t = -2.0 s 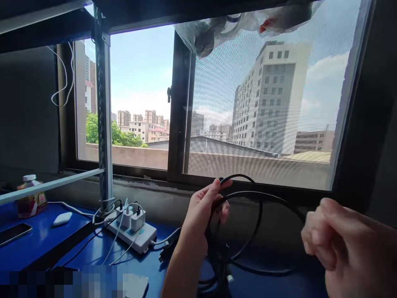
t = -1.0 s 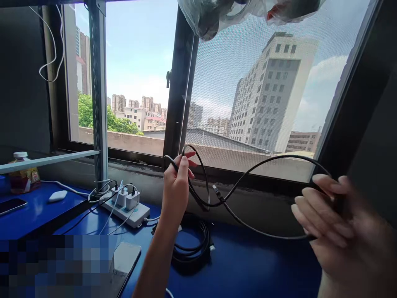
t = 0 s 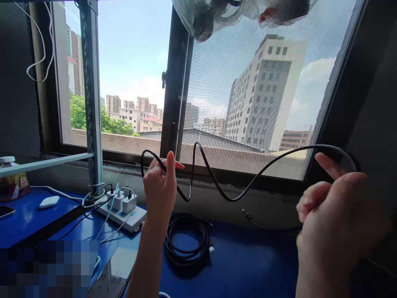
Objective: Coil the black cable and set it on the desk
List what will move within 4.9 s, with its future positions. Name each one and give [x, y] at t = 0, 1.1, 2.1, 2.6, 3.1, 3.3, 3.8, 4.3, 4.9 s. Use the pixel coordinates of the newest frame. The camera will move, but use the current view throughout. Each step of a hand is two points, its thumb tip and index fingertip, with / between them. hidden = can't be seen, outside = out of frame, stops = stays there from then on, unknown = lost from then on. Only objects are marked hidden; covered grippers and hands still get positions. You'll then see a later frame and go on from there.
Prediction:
black cable: [242, 190] [218, 185] [228, 211] [224, 217] [231, 200] [238, 197] [240, 188] [226, 192] [248, 187]
left hand: [173, 155]/[183, 173] [201, 161]/[202, 187] [205, 159]/[192, 196] [220, 164]/[211, 199] [212, 173]/[195, 161] [223, 185]/[211, 169] [224, 178]/[224, 175] [199, 170]/[193, 187] [237, 199]/[230, 228]
right hand: [350, 163]/[301, 162] [241, 171]/[236, 161] [251, 175]/[249, 171] [215, 195]/[215, 173] [246, 177]/[248, 164] [241, 176]/[248, 159] [251, 183]/[257, 163] [228, 174]/[231, 169] [260, 169]/[267, 155]

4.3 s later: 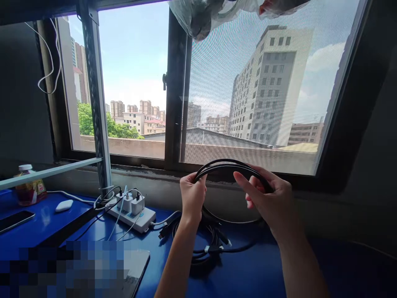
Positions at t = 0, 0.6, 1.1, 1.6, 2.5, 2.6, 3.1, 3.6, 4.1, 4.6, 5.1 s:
black cable: [233, 190] [256, 184] [255, 174] [239, 181] [238, 187] [236, 187] [234, 194] [234, 198] [234, 198] [234, 198] [230, 198]
left hand: [204, 169]/[199, 186] [245, 197]/[239, 227] [232, 176]/[240, 183] [214, 171]/[213, 171] [204, 159]/[208, 186] [205, 159]/[212, 180] [209, 167]/[211, 162] [203, 170]/[204, 161] [213, 166]/[213, 163] [223, 169]/[225, 174] [220, 168]/[226, 177]
right hand: [234, 172]/[236, 167] [267, 165]/[274, 150] [281, 164]/[295, 145] [246, 169]/[260, 150] [251, 168]/[250, 161] [249, 168]/[246, 157] [245, 168]/[246, 166] [244, 169]/[243, 169] [242, 169]/[242, 169] [244, 169]/[243, 167] [240, 171]/[233, 167]

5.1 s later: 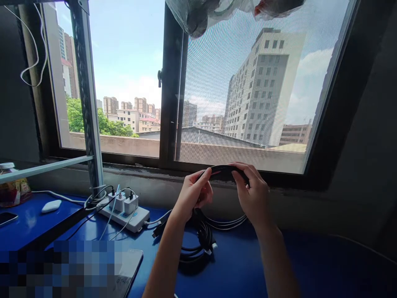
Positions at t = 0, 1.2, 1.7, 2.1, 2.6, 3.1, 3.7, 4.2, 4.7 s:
black cable: [223, 197] [223, 198] [220, 203] [223, 206] [223, 205] [198, 213] [190, 231] [193, 231] [202, 236]
left hand: [213, 167]/[220, 176] [219, 173]/[215, 186] [215, 172]/[215, 191] [213, 169]/[209, 192] [217, 176]/[218, 169] [195, 188]/[188, 186] [176, 225]/[175, 218] unknown
right hand: [233, 170]/[226, 166] [229, 169]/[229, 171] [236, 168]/[221, 168] [222, 175]/[222, 171] [232, 170]/[231, 167] [208, 189]/[207, 181] [198, 210]/[200, 206] [198, 216]/[199, 211] [205, 218]/[206, 214]

